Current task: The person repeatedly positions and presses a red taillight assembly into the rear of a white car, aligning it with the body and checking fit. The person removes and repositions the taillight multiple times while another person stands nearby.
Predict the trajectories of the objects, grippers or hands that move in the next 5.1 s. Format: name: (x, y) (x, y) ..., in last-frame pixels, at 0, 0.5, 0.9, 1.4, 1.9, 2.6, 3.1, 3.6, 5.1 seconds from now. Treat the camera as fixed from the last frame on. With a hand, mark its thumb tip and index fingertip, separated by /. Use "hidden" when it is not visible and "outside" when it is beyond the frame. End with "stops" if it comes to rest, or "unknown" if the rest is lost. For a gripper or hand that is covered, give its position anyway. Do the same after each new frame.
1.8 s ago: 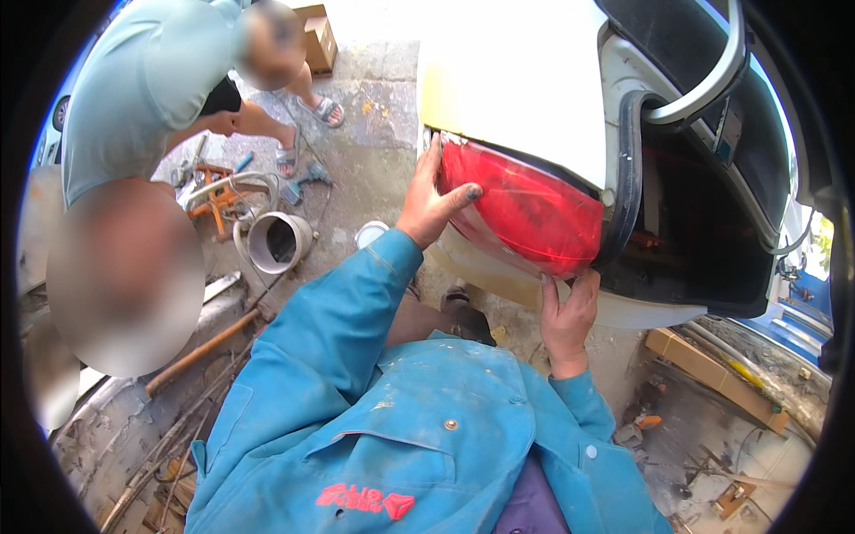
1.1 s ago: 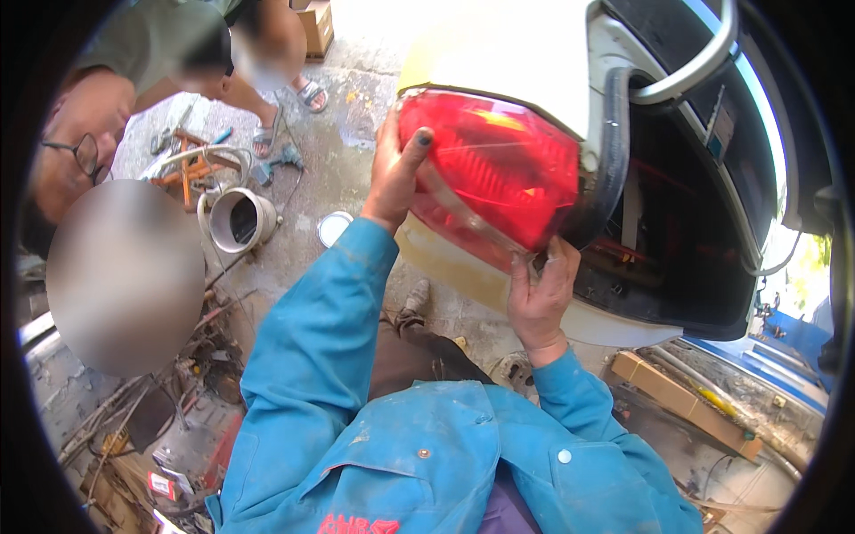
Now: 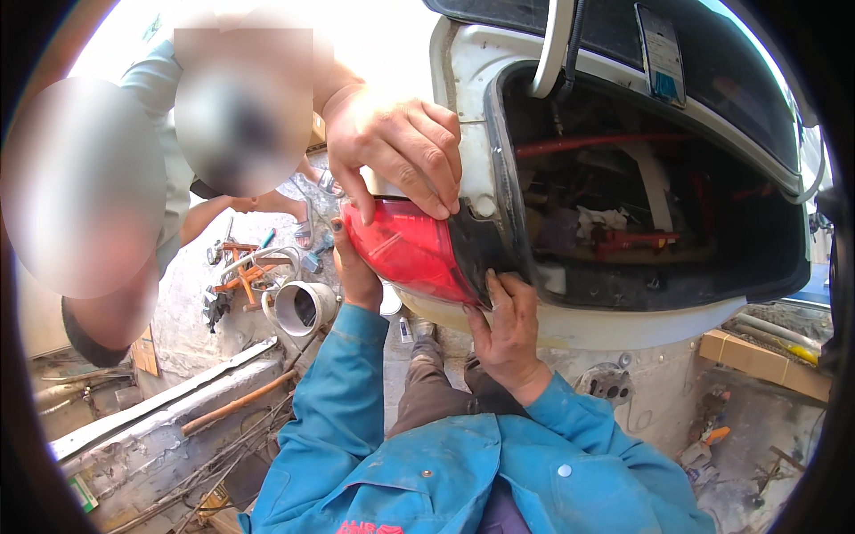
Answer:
red taillight assembly: (422, 250) (414, 250) (403, 253) (405, 249) (445, 255) (441, 243) (436, 237) stops
left hand: (328, 222)/(361, 201) (328, 222)/(357, 202) (324, 216)/(350, 195) (326, 216)/(343, 191) (361, 220)/(355, 186) (369, 216)/(385, 203) (366, 206)/(391, 201) (364, 214)/(381, 196) (362, 213)/(385, 200)
right hand: (471, 308)/(489, 271) (474, 310)/(497, 279) (481, 312)/(505, 289) (481, 310)/(507, 285) (492, 314)/(513, 289) (466, 288)/(504, 236) (470, 280)/(508, 235) (475, 272)/(504, 231) (459, 286)/(491, 236)

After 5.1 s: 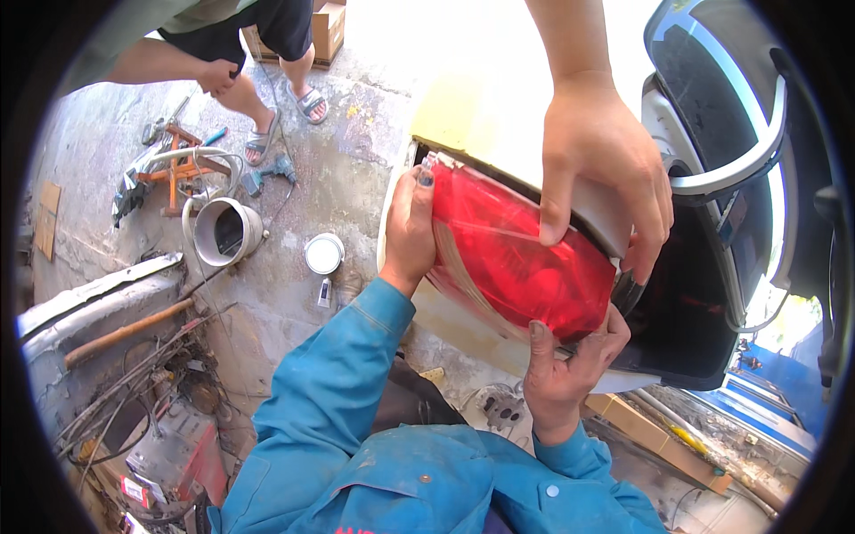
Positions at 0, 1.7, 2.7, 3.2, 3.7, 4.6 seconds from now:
red taillight assembly: (518, 254) (496, 262) (478, 255) (465, 251) (461, 253) (488, 260)
left hand: (422, 177)/(436, 170) (383, 175)/(425, 172) (375, 171)/(411, 162) (364, 165)/(401, 153) (360, 173)/(396, 159) (379, 172)/(410, 158)
right hand: (535, 323)/(592, 292) (503, 332)/(571, 316) (501, 330)/(567, 311) (492, 332)/(559, 316) (498, 332)/(559, 312) (518, 321)/(578, 296)

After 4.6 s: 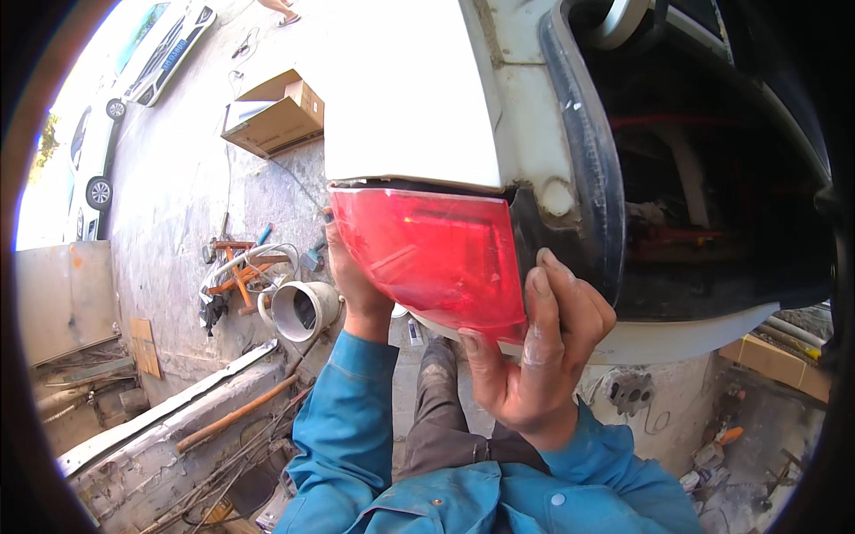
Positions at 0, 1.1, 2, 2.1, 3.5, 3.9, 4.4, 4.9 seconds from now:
red taillight assembly: (444, 262) (431, 257) (460, 239) (440, 245) (441, 249) (443, 254) (449, 254) (458, 246)
left hand: (325, 224)/(358, 193) (398, 227)/(365, 150) (439, 254)/(373, 189) (436, 250)/(374, 186) (417, 242)/(370, 174) (397, 322)/(385, 309) (384, 439)/(378, 440) (402, 439)/(398, 435)
right hand: (468, 329)/(521, 270) (466, 257)/(498, 165) unknown

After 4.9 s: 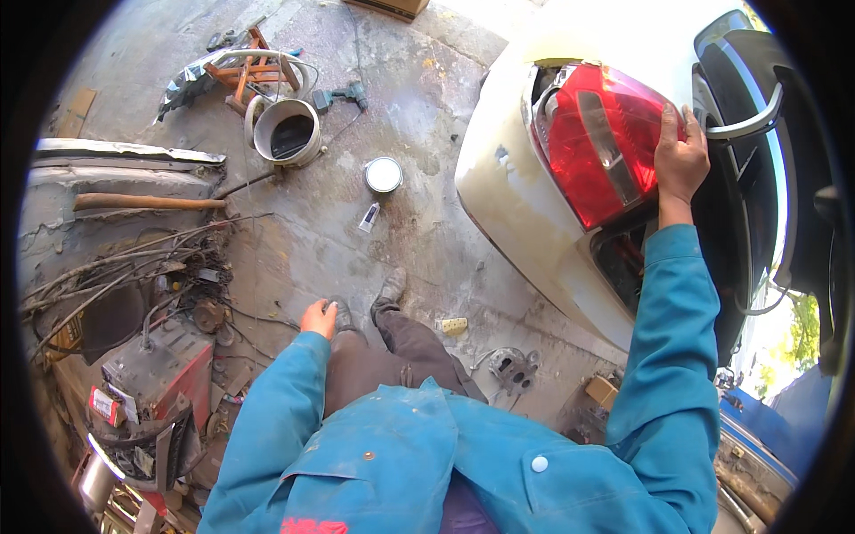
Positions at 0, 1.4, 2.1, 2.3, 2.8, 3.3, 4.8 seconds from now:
red taillight assembly: (601, 144) (655, 138) (662, 133) (662, 134) (649, 137) stops
left hand: (334, 304)/(324, 300) (359, 368)/(344, 362) (368, 370)/(353, 366) stops
right hand: (667, 107)/(683, 106) (704, 87)/(709, 83) (702, 82)/(716, 76) (699, 83)/(724, 80) (689, 82)/(712, 82) stops

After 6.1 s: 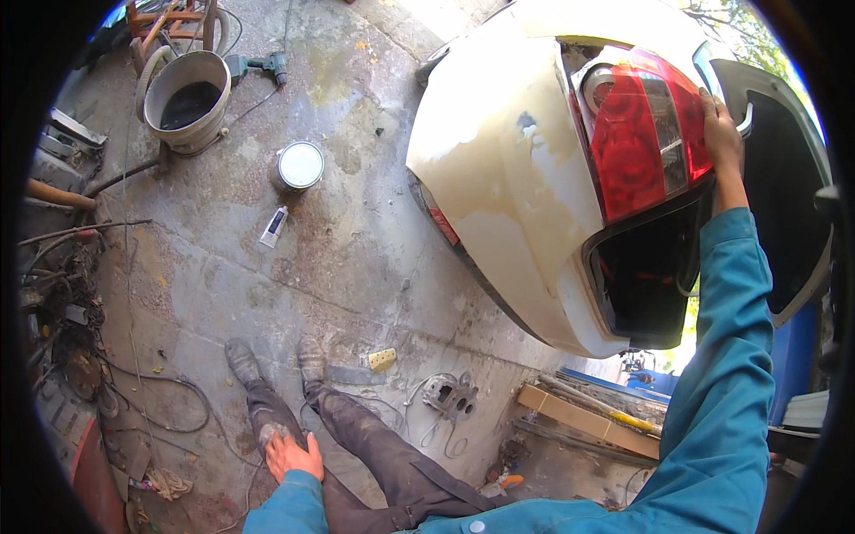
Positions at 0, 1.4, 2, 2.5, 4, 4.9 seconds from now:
red taillight assembly: (644, 133) (643, 133) (628, 134) (616, 145) (691, 144) (682, 139)
right hand: (701, 90)/(713, 93) (698, 90)/(713, 95) (682, 94)/(695, 92) (675, 105)/(681, 100) (722, 118)/(716, 109) (700, 142)/(698, 137)

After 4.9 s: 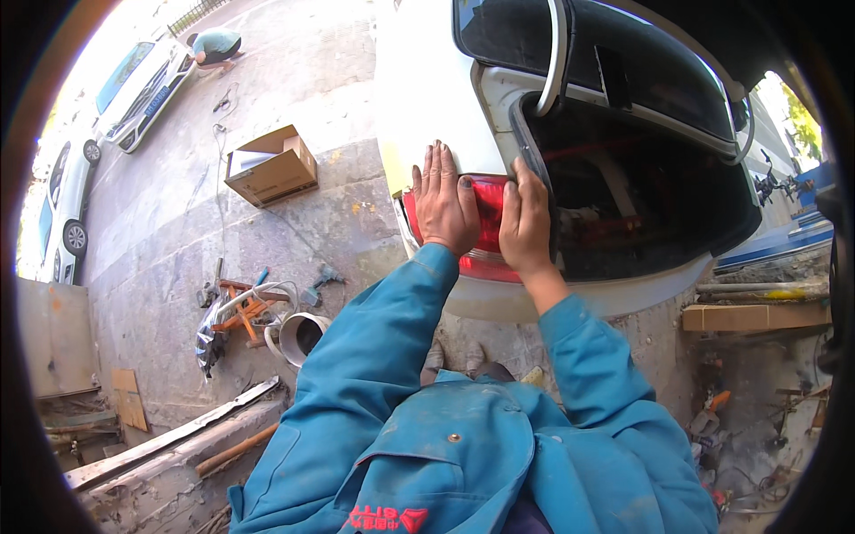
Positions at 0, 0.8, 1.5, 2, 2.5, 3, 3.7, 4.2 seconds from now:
red taillight assembly: (484, 227) (481, 223) (461, 228) (458, 230) (458, 230) (457, 229) (445, 230) (454, 294)
right hand: (508, 187)/(516, 159) (506, 227)/(527, 195) (503, 276)/(522, 250) (500, 283)/(521, 254) (504, 282)/(533, 249) (536, 275)/(527, 277) (522, 257)/(515, 253) (531, 313)/(524, 308)

